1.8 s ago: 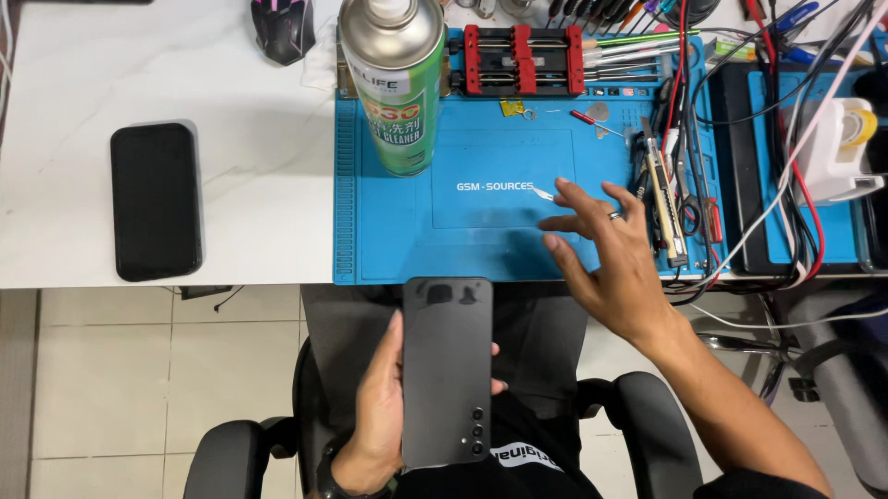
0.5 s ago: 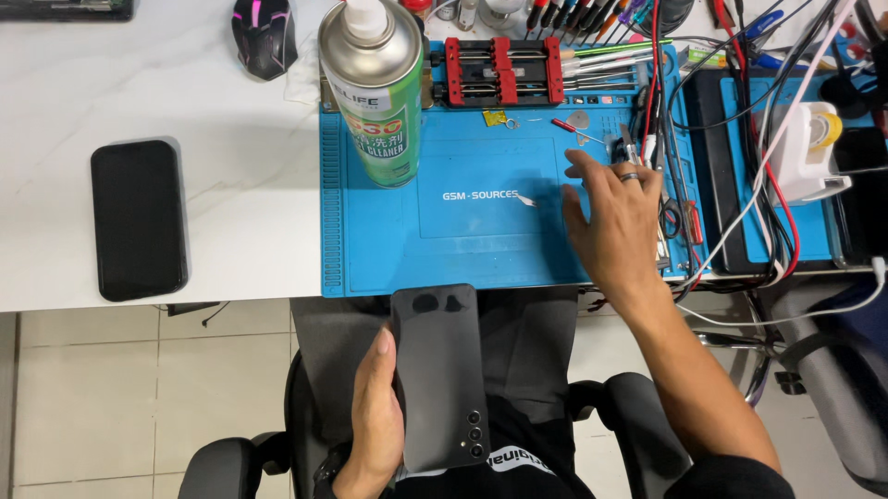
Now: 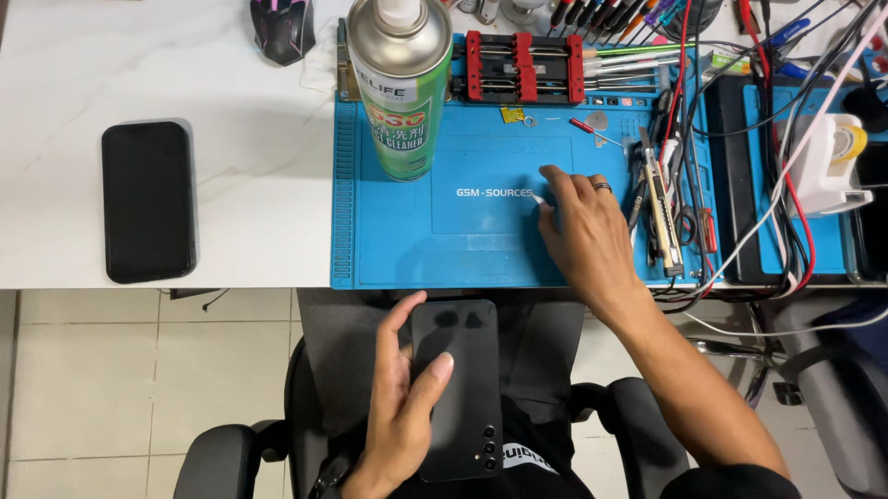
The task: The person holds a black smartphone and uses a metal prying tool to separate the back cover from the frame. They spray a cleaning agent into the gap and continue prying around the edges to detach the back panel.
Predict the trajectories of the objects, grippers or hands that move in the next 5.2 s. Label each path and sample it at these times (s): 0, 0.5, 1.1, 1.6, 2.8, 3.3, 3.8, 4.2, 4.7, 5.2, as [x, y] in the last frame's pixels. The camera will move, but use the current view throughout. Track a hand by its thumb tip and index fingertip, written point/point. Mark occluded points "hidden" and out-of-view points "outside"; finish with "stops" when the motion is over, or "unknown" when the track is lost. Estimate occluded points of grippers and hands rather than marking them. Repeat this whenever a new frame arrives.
black smartphone with triple camera: [459, 388] [454, 414] [476, 424] [463, 432] [477, 443] [478, 448] [484, 454] [485, 448] [480, 432] [472, 440]
cream-handled utility knife: [660, 211] [597, 260] [526, 314] [462, 339] [497, 332] [513, 350] [528, 339] [535, 324] [473, 362] [457, 343]
left hand: [445, 366]/[426, 304] [458, 395]/[424, 331] [487, 435]/[460, 366] [488, 453]/[465, 380] [502, 468]/[469, 394] [508, 469]/[472, 396] [508, 475]/[471, 397] [510, 479]/[469, 396] [525, 452]/[463, 399] [512, 430]/[449, 388]
right hand: [548, 216]/[545, 177] [645, 174]/[664, 152] [543, 356]/[524, 338] [488, 390]/[473, 387] [490, 409]/[479, 386] [491, 418]/[482, 393] [501, 410]/[484, 391] [508, 407]/[483, 397] [487, 404]/[476, 418] [477, 381]/[451, 384]

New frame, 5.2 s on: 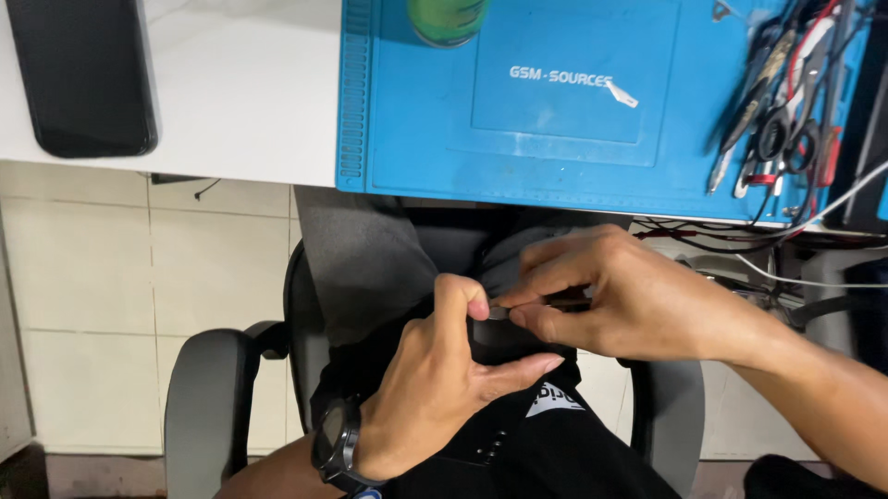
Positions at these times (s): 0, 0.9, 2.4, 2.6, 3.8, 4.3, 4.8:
black smartphone with triple camera: [502, 381] [494, 353] [495, 355] [503, 357] [495, 362] [494, 360] [482, 360]
cream-handled utility knife: [566, 301] hidden [840, 57] stops
left hand: [552, 375]/[479, 320] [539, 352]/[454, 294] [540, 343]/[459, 287] [546, 345]/[466, 286] [541, 344]/[459, 290] [537, 345]/[457, 291] [526, 340]/[445, 293]
right hand: [521, 320]/[486, 318] [773, 40]/[772, 14] [778, 31]/[792, 10] [756, 52]/outside [645, 118]/[648, 58] [636, 120]/[630, 60] [712, 34]/outside

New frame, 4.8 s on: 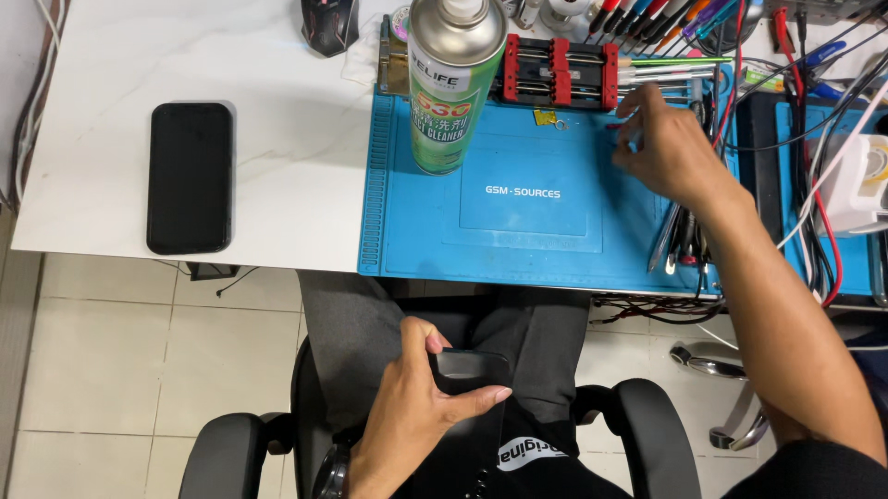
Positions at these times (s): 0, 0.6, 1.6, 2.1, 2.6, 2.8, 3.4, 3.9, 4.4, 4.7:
black smartphone with triple camera: [469, 419] [480, 430] [490, 442] [487, 446] [473, 436] [470, 435] [459, 431] [471, 424] stops
green contact cleaner spray can: [448, 86] [448, 86] [448, 86] [448, 86] [448, 86] [448, 86] [647, 296] [586, 355] stops
thin silvery prying strip: hidden [498, 326] [487, 363] [506, 375] [492, 349] [503, 328] [493, 318] [511, 314] stops
left hand: [504, 398]/[437, 361] [523, 414]/[456, 365] [533, 428]/[466, 376] [527, 434]/[467, 379] [514, 419]/[450, 371] [509, 411]/[446, 371] [503, 400]/[439, 364] [519, 394]/[454, 357] stops
right hand: [622, 166]/[621, 126] [512, 341]/[506, 319] [487, 367]/[485, 372] [495, 379]/[519, 384] [474, 326]/[463, 306] [513, 122]/[578, 56] [616, 360]/[624, 218] [580, 396]/[558, 324] stops

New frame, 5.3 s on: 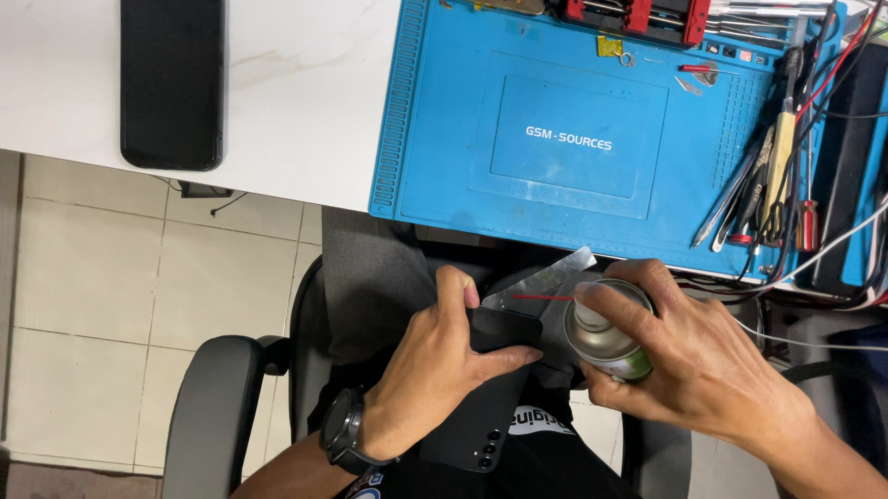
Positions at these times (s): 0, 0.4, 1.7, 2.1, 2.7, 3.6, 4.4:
black smartphone with triple camera: [484, 392] [484, 394] [469, 409] [478, 402] [499, 412] [497, 398] [491, 405]
green contact cleaner spray can: [610, 331] [607, 333] hidden [484, 77] stops
thin silvery prying strip: [540, 279] [539, 280] [521, 291] [529, 287] [515, 331] [525, 343] [527, 349]
left hand: [537, 363]/[470, 317] [537, 366]/[470, 320] [493, 344]/[450, 329] [497, 339]/[462, 325] [556, 407]/[478, 339] [545, 402]/[469, 339] [536, 396]/[476, 348]

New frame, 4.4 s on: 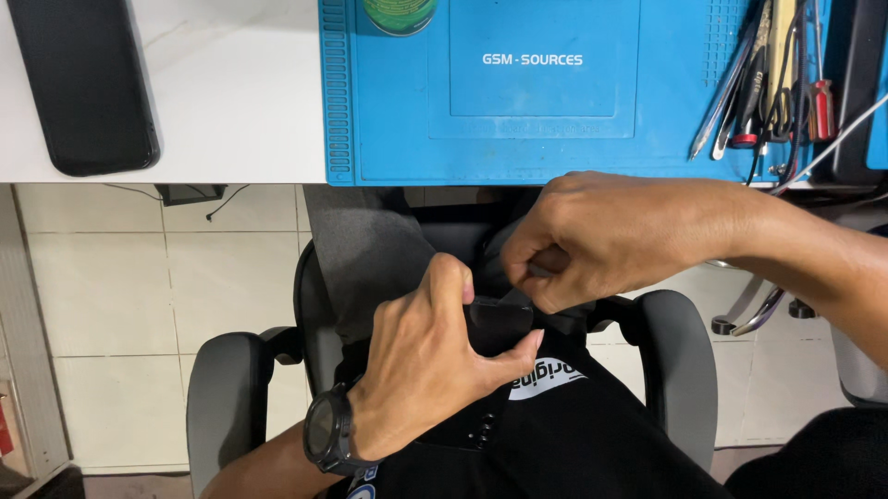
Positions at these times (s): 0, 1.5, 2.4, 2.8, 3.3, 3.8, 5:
black smartphone with triple camera: [488, 360] [470, 350] [462, 340] [454, 351] [437, 361] [429, 361] [424, 342]
thin silvery prying strip: [515, 297] [505, 308] [514, 369] [505, 372] [491, 387] [490, 404] [507, 351]
left hand: [536, 344]/[463, 304] [505, 335]/[441, 299] [500, 378]/[438, 291] [488, 324]/[436, 288] [456, 327]/[407, 295] [440, 327]/[395, 297] [392, 306]/[363, 311]
right hand: [546, 302]/[572, 304] [518, 319]/[517, 332] [514, 371]/[514, 384] [511, 380]/[515, 394] [504, 398]/[505, 408] [499, 420]/[499, 420] [519, 364]/[516, 368]

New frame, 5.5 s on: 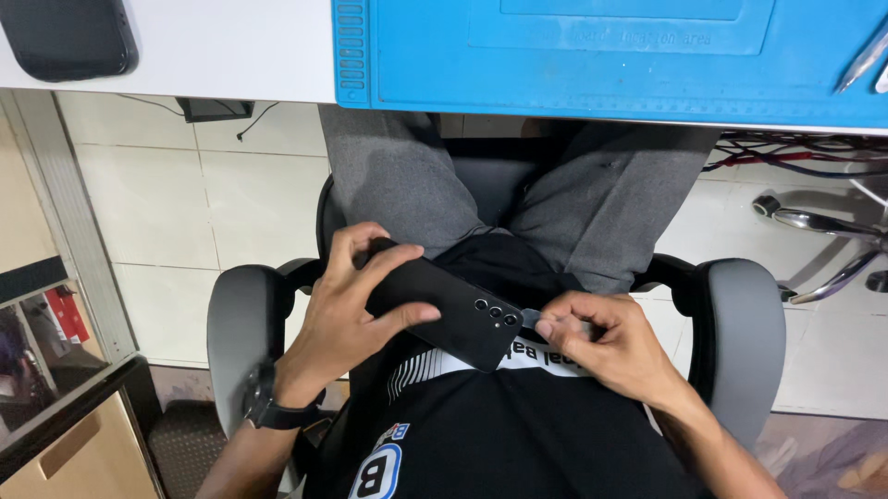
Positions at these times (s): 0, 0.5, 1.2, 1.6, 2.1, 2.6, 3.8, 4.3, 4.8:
black smartphone with triple camera: [444, 305] [451, 325] [458, 333] [461, 334] [491, 276] [502, 307] [562, 129] [559, 133] [420, 90]
thin silvery prying strip: [531, 319] [520, 303] [514, 322] [516, 337] [552, 278] [578, 244] [647, 163] [628, 187] [612, 206]
left hand: [430, 319]/[422, 262] [450, 374]/[441, 300] [464, 377]/[439, 319] [466, 377]/[455, 304] [488, 305]/[432, 281] [497, 321]/[448, 313] [530, 91]/[493, 121] [525, 114]/[498, 126] [336, 45]/[350, 85]
right hand: [544, 334]/[546, 347] [530, 317]/[534, 335] [521, 335]/[524, 347] [518, 370]/[519, 374] [567, 302]/[567, 310] [589, 269]/[587, 282] [644, 186]/[633, 212] unknown

